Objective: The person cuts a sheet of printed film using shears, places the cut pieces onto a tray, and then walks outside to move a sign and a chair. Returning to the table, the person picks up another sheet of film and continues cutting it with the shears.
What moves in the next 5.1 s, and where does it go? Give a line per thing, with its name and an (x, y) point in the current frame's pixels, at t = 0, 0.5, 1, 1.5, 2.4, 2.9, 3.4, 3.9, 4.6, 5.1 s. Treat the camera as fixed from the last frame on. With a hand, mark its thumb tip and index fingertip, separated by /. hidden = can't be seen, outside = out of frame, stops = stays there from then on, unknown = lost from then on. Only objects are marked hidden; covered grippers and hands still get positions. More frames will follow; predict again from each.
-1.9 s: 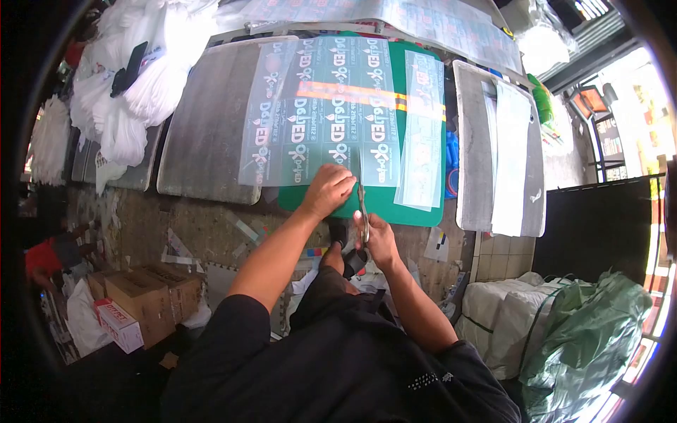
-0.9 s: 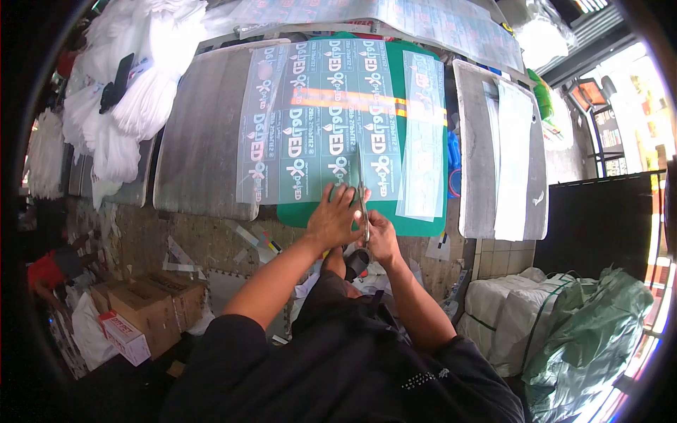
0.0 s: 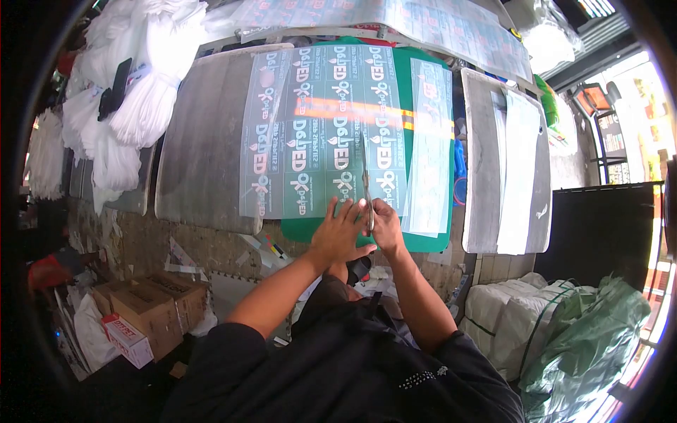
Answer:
large metal shears: (367, 190) (365, 171) (365, 150) (362, 119) (361, 92) (360, 83) (360, 72) (363, 50) (498, 233) (483, 264)
printed film sheet: (323, 128) (322, 128) (321, 127) (321, 125) (321, 123) (320, 122) (321, 121) (319, 122) (306, 130) (306, 130)
printed film strip: hidden hidden hidden hidden hidden hidden hidden hidden (393, 119) (433, 150)
left hand: (372, 247)/(364, 210) (374, 244)/(364, 213) (373, 242)/(372, 203) (373, 242)/(371, 203) (372, 242)/(371, 203) (373, 242)/(372, 205) (374, 240)/(372, 204) (374, 240)/(371, 205) (409, 199)/(413, 174) (426, 221)/(428, 187)
right hand: (362, 198)/(363, 214) (360, 178)/(363, 199) (358, 155)/(365, 177) (357, 122)/(358, 143) (356, 94)/(357, 114) (355, 82)/(359, 105) (354, 71)/(358, 94) (357, 50)/(360, 69) (490, 238)/(483, 251) (474, 273)/(467, 282)

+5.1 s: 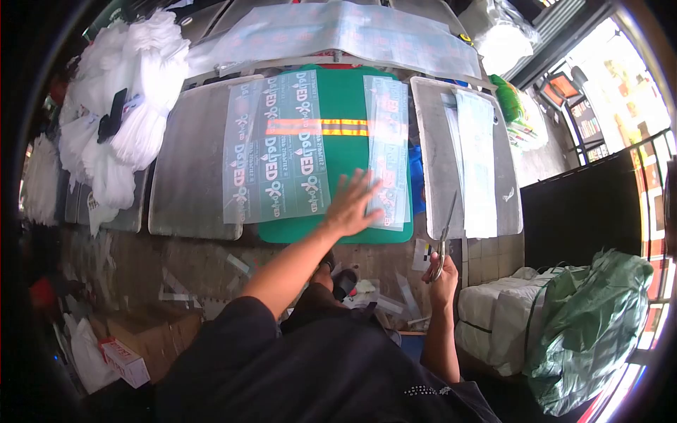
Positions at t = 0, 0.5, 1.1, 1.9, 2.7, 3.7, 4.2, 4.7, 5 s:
large metal shears: (443, 241) (364, 268) (332, 258) (328, 242) (328, 225) (324, 199) (322, 189) (320, 174) (319, 164)
printed film sheet: (275, 148) (301, 147) stops
left hand: (382, 208)/(379, 178) (326, 196)/(314, 171) (312, 205)/(307, 184) (319, 219)/(318, 217) (325, 240)/(330, 210) (332, 246)/(325, 214) (334, 243)/(325, 214) (334, 243)/(326, 216) (333, 242)/(329, 207)
right hand: (435, 250)/(431, 261) (360, 289)/(364, 293) (329, 272)/(328, 279) (320, 244)/(325, 257) (322, 239)/(326, 251) (319, 206)/(323, 221) (318, 198)/(322, 213) (315, 180)/(322, 199) (314, 170)/(321, 191)

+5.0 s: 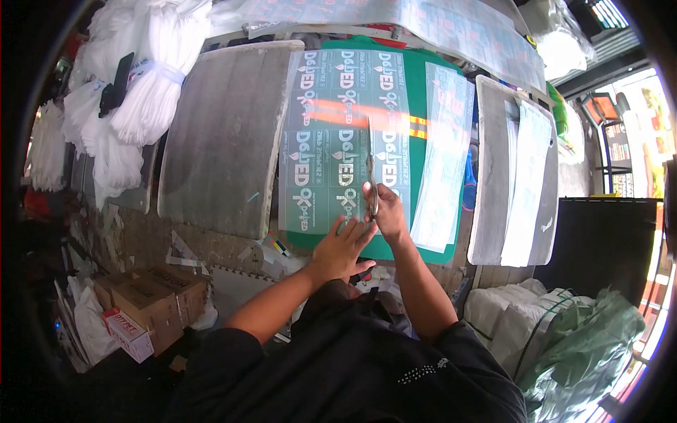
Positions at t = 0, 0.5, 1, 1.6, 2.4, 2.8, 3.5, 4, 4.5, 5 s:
large metal shears: (371, 172) (370, 141) (370, 121) (370, 104) (368, 83) (368, 79) (433, 152) (482, 262) (480, 298) (407, 289)
printed film sheet: (345, 139) (345, 136) (345, 133) (345, 132) (344, 131) (343, 131) (330, 132) (334, 141) (334, 141) (362, 137)
printed film strip: hidden hidden hidden hidden hidden hidden (393, 134) (409, 131) (443, 161) (443, 158)
left hand: (372, 260)/(375, 223) (370, 260)/(374, 222) (370, 259)/(375, 223) (369, 259)/(374, 224) (371, 257)/(374, 224) (371, 257)/(373, 224) (383, 227)/(375, 186) (422, 209)/(429, 186) (442, 242)/(449, 209) (373, 223)/(363, 193)
right hand: (365, 180)/(369, 203) (366, 147)/(364, 167) (365, 124)/(364, 145) (366, 107)/(363, 128) (363, 85)/(363, 108) (363, 76)/(363, 99) (416, 176)/(423, 187) (465, 273)/(461, 279) (465, 307)/(460, 313) (400, 313)/(403, 312)

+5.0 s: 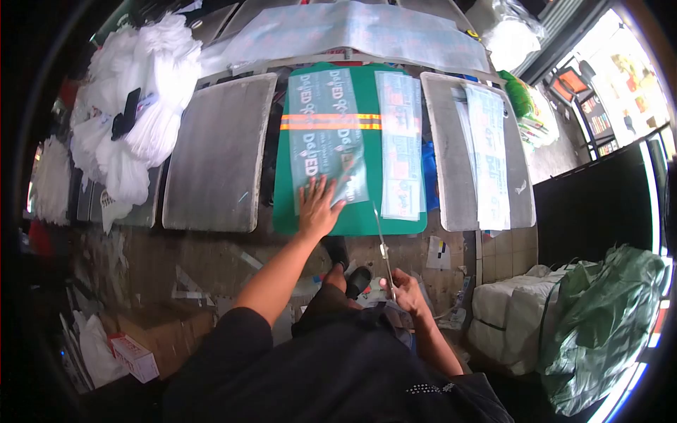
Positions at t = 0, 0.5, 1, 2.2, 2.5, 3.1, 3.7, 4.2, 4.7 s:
large metal shears: (384, 256) (356, 251) (347, 238) (342, 209) (343, 208) (343, 211) (342, 203) (342, 196) (340, 183)
left hand: (343, 201)/(331, 176) (330, 201)/(320, 178) (336, 209)/(335, 200) (344, 236)/(350, 211) (346, 237)/(350, 211) (345, 233)/(348, 208) (345, 238)/(343, 213) (346, 236)/(344, 209) (349, 234)/(343, 209)
right hand: (381, 279)/(386, 281) (356, 272)/(356, 279) (341, 252)/(347, 264) (340, 215)/(339, 229) (340, 215)/(338, 229) (337, 222)/(340, 235) (335, 214)/(339, 226) (337, 204)/(341, 218) (336, 192)/(338, 206)

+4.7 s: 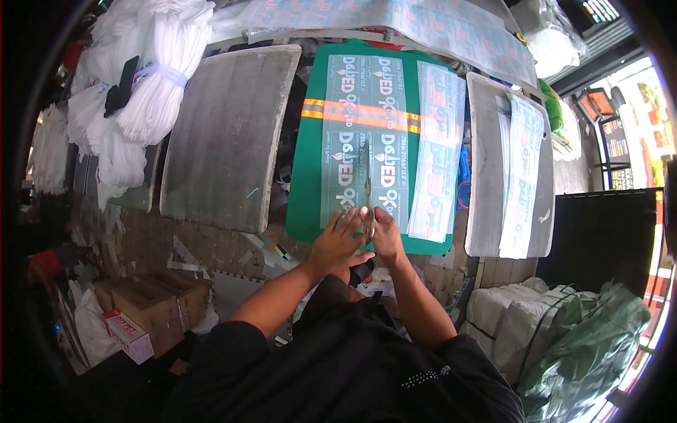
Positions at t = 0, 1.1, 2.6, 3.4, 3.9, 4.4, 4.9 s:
large metal shears: (369, 196) (369, 140) (368, 100) (368, 92) (369, 83) (399, 74) (486, 248)
printed film sheet: (365, 141) (362, 126) (360, 109) (359, 107) (362, 109) (353, 127) (370, 141)
left hand: (371, 253)/(368, 225) (371, 252)/(376, 220) (372, 247)/(374, 218) (372, 248)/(374, 220) (373, 247)/(375, 220) (367, 245)/(368, 214) (385, 209)/(383, 192)
right hand: (363, 207)/(363, 221) (363, 141)/(363, 162) (362, 99)/(363, 120) (363, 90)/(360, 107) (364, 76)/(364, 96) (393, 84)/(394, 103) (476, 266)/(478, 270)

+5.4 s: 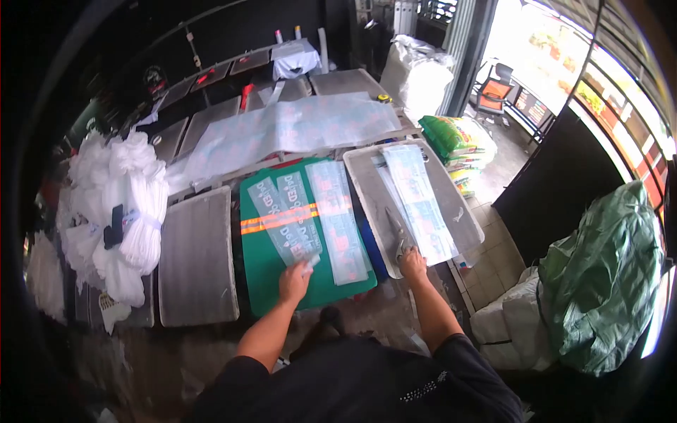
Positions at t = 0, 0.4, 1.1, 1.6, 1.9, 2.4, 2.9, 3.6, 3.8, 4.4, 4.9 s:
printed film sheet: (277, 219) (307, 211) (335, 210) hidden hidden hidden hidden hidden hidden hidden hidden
stack of printed film strips: (337, 221) (337, 221) (339, 222) (332, 231) (368, 254) (410, 174) (419, 201) (416, 194) stops
printed film strip: (299, 214) (317, 206) hidden hidden hidden hidden hidden hidden hidden hidden hidden
long printed film sheet: (280, 129) (280, 129) (280, 129) (280, 129) (280, 129) (280, 129) (280, 129) (280, 129) (289, 130) (290, 128) (297, 128)
left hand: (314, 272)/(307, 258) (348, 264)/(344, 246) (350, 252)/(332, 233) (343, 259)/(336, 261) (334, 229)/(352, 222) (405, 121)/(396, 113) (317, 198)/(313, 205) (292, 146)/(292, 136) (289, 145)/(289, 143) (285, 148)/(286, 144) (287, 151)/(287, 146)
right hand: (400, 252)/(404, 249) (352, 196)/(334, 190) (356, 233)/(361, 221) (364, 262)/(369, 250) (415, 235)/(398, 224) (449, 202)/(448, 188) (441, 223)/(450, 208) (371, 224)/(374, 221) (371, 219)/(375, 217) (377, 231)/(381, 229) (405, 206)/(407, 207)

